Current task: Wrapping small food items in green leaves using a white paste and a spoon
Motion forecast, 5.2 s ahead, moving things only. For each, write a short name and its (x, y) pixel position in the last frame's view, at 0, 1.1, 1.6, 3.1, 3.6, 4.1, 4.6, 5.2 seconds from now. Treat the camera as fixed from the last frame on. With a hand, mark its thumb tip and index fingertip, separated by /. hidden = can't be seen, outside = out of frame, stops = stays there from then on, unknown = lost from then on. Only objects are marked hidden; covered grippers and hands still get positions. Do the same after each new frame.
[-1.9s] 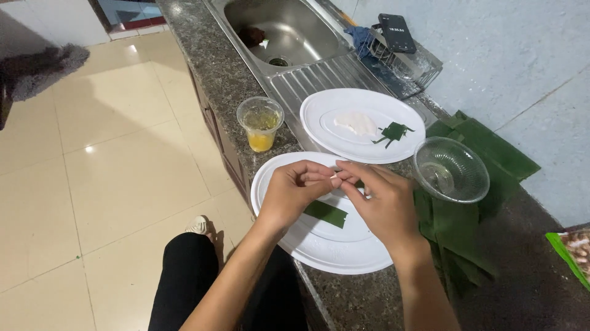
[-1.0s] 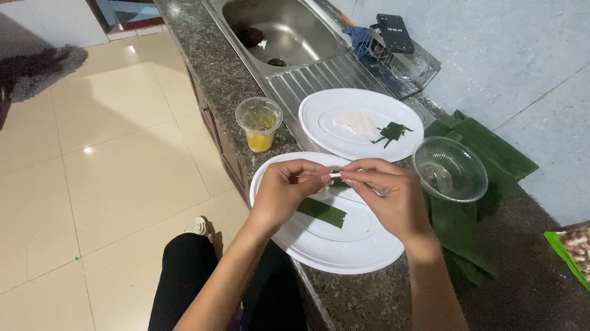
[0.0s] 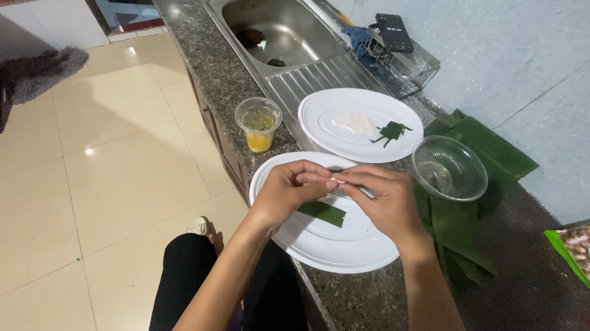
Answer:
left hand: (336, 190)/(331, 176) (347, 203)/(342, 166) (341, 191)/(336, 163) (337, 190)/(336, 179) (332, 187)/(331, 178) (340, 191)/(333, 172) (332, 183)/(331, 173) (338, 189)/(332, 173)
right hand: (339, 183)/(335, 177) (336, 190)/(327, 187) (335, 189)/(333, 179) (346, 184)/(341, 179) (348, 184)/(336, 182) (340, 188)/(335, 180) (352, 180)/(343, 175) (338, 191)/(335, 175)

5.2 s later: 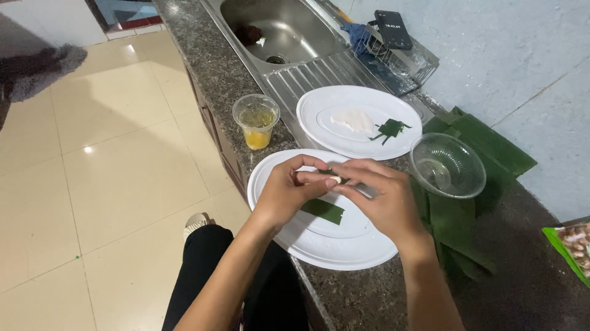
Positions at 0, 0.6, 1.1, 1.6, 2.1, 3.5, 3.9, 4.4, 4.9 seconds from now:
left hand: (335, 186)/(329, 170) (342, 193)/(335, 165) (349, 204)/(342, 166) (332, 192)/(329, 176) (323, 185)/(322, 174) (326, 190)/(325, 179) (328, 189)/(329, 179) (329, 182)/(328, 174) (327, 187)/(322, 173)
right hand: (336, 188)/(333, 172) (332, 186)/(330, 179) (336, 189)/(328, 186) (343, 185)/(334, 178) (351, 181)/(344, 176) (343, 186)/(339, 177) (339, 183)/(336, 173) (333, 181)/(328, 174) (331, 188)/(325, 177)

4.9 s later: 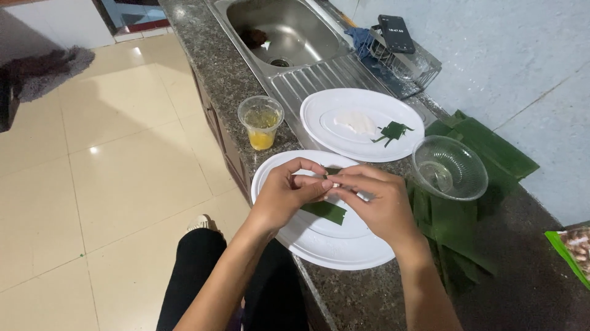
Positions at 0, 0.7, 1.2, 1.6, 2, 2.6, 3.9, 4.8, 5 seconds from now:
small piece of white dough: (335, 185) (332, 190) (322, 201) (316, 205) stops
green banana leaf strip: (324, 210) (324, 210) (312, 204) (310, 202) (311, 203) (316, 209) (318, 203) stops
white plastic spoon: hidden hidden (330, 188) (330, 188) (330, 188) (333, 189) (336, 201) (335, 203) (337, 199)
left hand: (329, 187)/(325, 173) (328, 191)/(322, 181) (306, 214)/(305, 201) (306, 215)/(304, 203) (307, 216)/(305, 203) (325, 223)/(304, 196) (318, 228)/(317, 190) stops
right hand: (334, 188)/(328, 176) (326, 197)/(322, 186) (327, 206)/(322, 199) (321, 209)/(317, 203) (324, 209)/(320, 204) (340, 200)/(337, 189) (349, 210)/(327, 208) (348, 215)/(333, 211) (354, 212)/(331, 206)

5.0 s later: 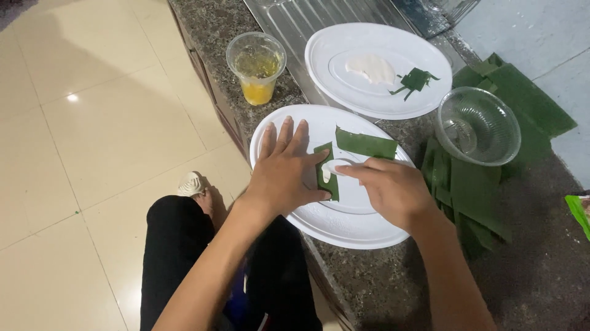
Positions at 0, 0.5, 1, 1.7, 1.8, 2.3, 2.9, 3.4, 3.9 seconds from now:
right hand: (366, 180)/(340, 173) (367, 186)/(346, 175) (361, 186)/(345, 185) (361, 186)/(345, 180) (364, 185)/(347, 179) (361, 188)/(342, 184) (359, 186)/(341, 181) (363, 185)/(344, 175) (359, 158)/(348, 160)

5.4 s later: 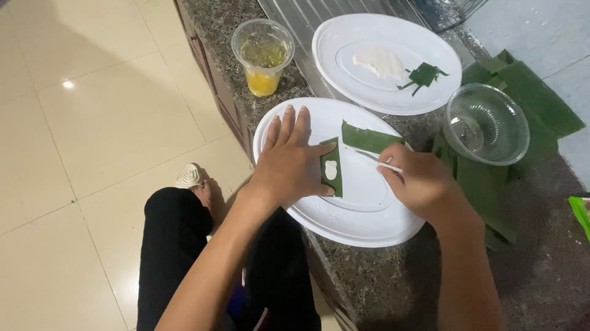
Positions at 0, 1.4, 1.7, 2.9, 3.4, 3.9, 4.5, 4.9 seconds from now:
white plastic spoon: (380, 163) (364, 174) (362, 171) (352, 159) (352, 159) (348, 160) (343, 160) (346, 166)
right hand: (382, 170)/(384, 161) (335, 180)/(332, 163) (331, 177)/(331, 166) (368, 175)/(344, 164) (364, 174)/(342, 164) (358, 176)/(337, 168) (353, 172)/(331, 167) (351, 177)/(332, 174)

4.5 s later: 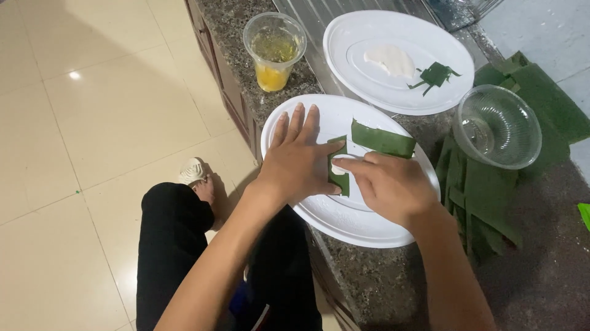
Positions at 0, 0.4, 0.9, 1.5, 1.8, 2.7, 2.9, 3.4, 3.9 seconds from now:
white plastic spoon: (351, 158) (353, 164) (354, 167) (355, 168) (355, 172) (353, 170) (352, 170) (347, 164) (344, 162)
right hand: (361, 171)/(338, 164) (359, 176)/(339, 172) (361, 178)/(341, 176) (365, 179)/(345, 175) (361, 181)/(344, 174) (363, 177)/(348, 170) (360, 177)/(347, 172) (354, 170)/(341, 165) (351, 172)/(338, 167)

